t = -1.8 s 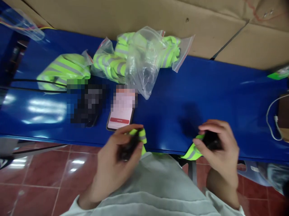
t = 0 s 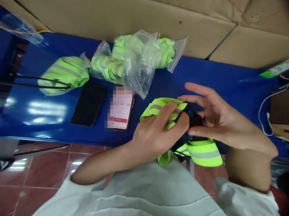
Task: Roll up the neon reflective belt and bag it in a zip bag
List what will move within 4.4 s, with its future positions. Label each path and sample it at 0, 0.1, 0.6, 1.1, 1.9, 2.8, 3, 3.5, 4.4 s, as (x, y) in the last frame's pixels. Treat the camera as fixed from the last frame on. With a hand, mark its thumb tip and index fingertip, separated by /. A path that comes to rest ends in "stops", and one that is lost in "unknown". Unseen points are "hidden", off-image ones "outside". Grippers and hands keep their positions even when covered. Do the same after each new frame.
neon reflective belt: (183, 129) (187, 129) (186, 123) (172, 110) (164, 114) (162, 118) (163, 121) (172, 118) (169, 117)
right hand: (188, 132)/(185, 86) (191, 127)/(187, 79) (188, 105)/(178, 82) (192, 104)/(178, 90) (187, 86)/(170, 93) (173, 104)/(180, 77) (173, 102)/(172, 106) (181, 89)/(177, 97) (177, 91)/(172, 98)

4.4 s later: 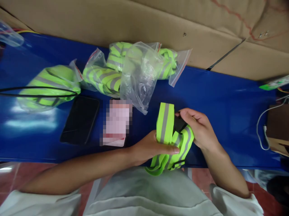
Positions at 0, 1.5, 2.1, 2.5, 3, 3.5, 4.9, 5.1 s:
neon reflective belt: (171, 138) (164, 140) (168, 142) (171, 142) (165, 140) (166, 138) (162, 138) (162, 140)
left hand: (183, 153)/(181, 141) (174, 148)/(182, 149) (178, 163)/(182, 152) (175, 161)/(175, 157) (173, 151)/(174, 153) (177, 152)/(177, 142) (170, 151)/(172, 156) (172, 158)/(174, 157)
right hand: (180, 110)/(174, 115) (161, 150)/(161, 113) (167, 133)/(166, 122) (174, 125)/(172, 116) (160, 158)/(161, 115) (167, 136)/(163, 118) (168, 135)/(164, 118) (158, 149)/(159, 122)

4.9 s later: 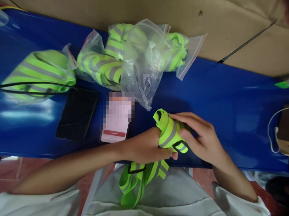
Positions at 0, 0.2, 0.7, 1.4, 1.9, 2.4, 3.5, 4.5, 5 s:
neon reflective belt: (167, 138) (167, 140) (168, 138) (179, 133) (208, 108) (209, 113) (197, 124) (217, 121) (228, 121)
left hand: (176, 153)/(178, 158) (178, 161)/(180, 159) (176, 155)/(180, 158) (186, 165)/(183, 151) (181, 141)/(179, 114) (167, 126)/(174, 121) unknown
right hand: (174, 135)/(171, 116) (163, 149)/(164, 120) (165, 146)/(164, 123) (186, 123)/(185, 121) (232, 95)/(224, 92) (236, 93)/(231, 93) (216, 105)/(216, 105) (245, 112)/(239, 108) (271, 117)/(247, 121)

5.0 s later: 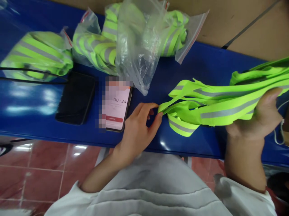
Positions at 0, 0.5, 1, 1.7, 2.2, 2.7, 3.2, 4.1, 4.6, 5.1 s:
neon reflective belt: (226, 101) (220, 103) (213, 106) (200, 121) (189, 122) (182, 122) (170, 119) (181, 118) (176, 118) (172, 117)
left hand: (160, 113)/(159, 107) (132, 100)/(144, 101) (161, 116)/(155, 100) (192, 139)/(188, 139) (195, 146)/(187, 141) (181, 141)/(183, 149) (181, 135)/(178, 135) (183, 148)/(184, 141) (181, 145)/(178, 144) (181, 139)/(178, 135)
right hand: (273, 90)/(247, 101) (270, 93)/(234, 90) (248, 94)/(232, 93) (212, 115)/(208, 112) (197, 108)/(194, 109) (189, 111)/(188, 96) (167, 124)/(168, 102) (192, 105)/(183, 109) (190, 105)/(183, 97) (165, 130)/(171, 102)

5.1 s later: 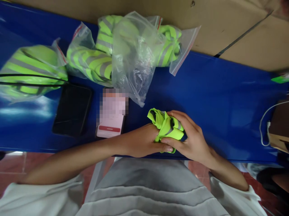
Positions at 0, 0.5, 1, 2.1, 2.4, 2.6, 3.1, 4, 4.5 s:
neon reflective belt: (167, 128) (177, 126) (213, 108) (209, 120) (201, 130) (195, 127) (193, 122) (190, 114) (179, 117)
clear plastic zip bag: (135, 58) (135, 58) (135, 58) (181, 121) (169, 122) (166, 120) (160, 122) (164, 111) (165, 117)
left hand: (176, 149)/(173, 145) (181, 144)/(172, 105) (158, 109)/(148, 70) (179, 135)/(190, 110) (173, 126)/(188, 109) (175, 130)/(191, 109) (176, 124)/(190, 109) (182, 115)/(204, 96) (185, 122)/(217, 106)
right hand: (161, 141)/(166, 114) (179, 139)/(184, 111) (213, 114)/(218, 95) (207, 118)/(209, 108) (197, 130)/(196, 120) (194, 128)/(190, 115) (194, 112)/(190, 109) (197, 122)/(198, 105) (188, 123)/(189, 123)

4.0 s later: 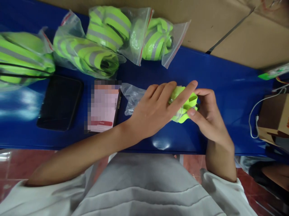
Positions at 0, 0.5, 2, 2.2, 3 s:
neon reflective belt: (182, 104) (171, 108) (163, 137) (157, 133) (157, 133)
clear plastic zip bag: (156, 103) (158, 109) (171, 132) (162, 124) (157, 126)
left hand: (173, 106)/(194, 85) (177, 113)/(205, 95) (191, 131)/(188, 116) (176, 114)/(168, 105) (157, 101)/(161, 109)
right hand: (187, 111)/(189, 96) (180, 115)/(180, 113) (189, 136)/(175, 139) (190, 126)/(183, 103) (178, 110)/(179, 111)

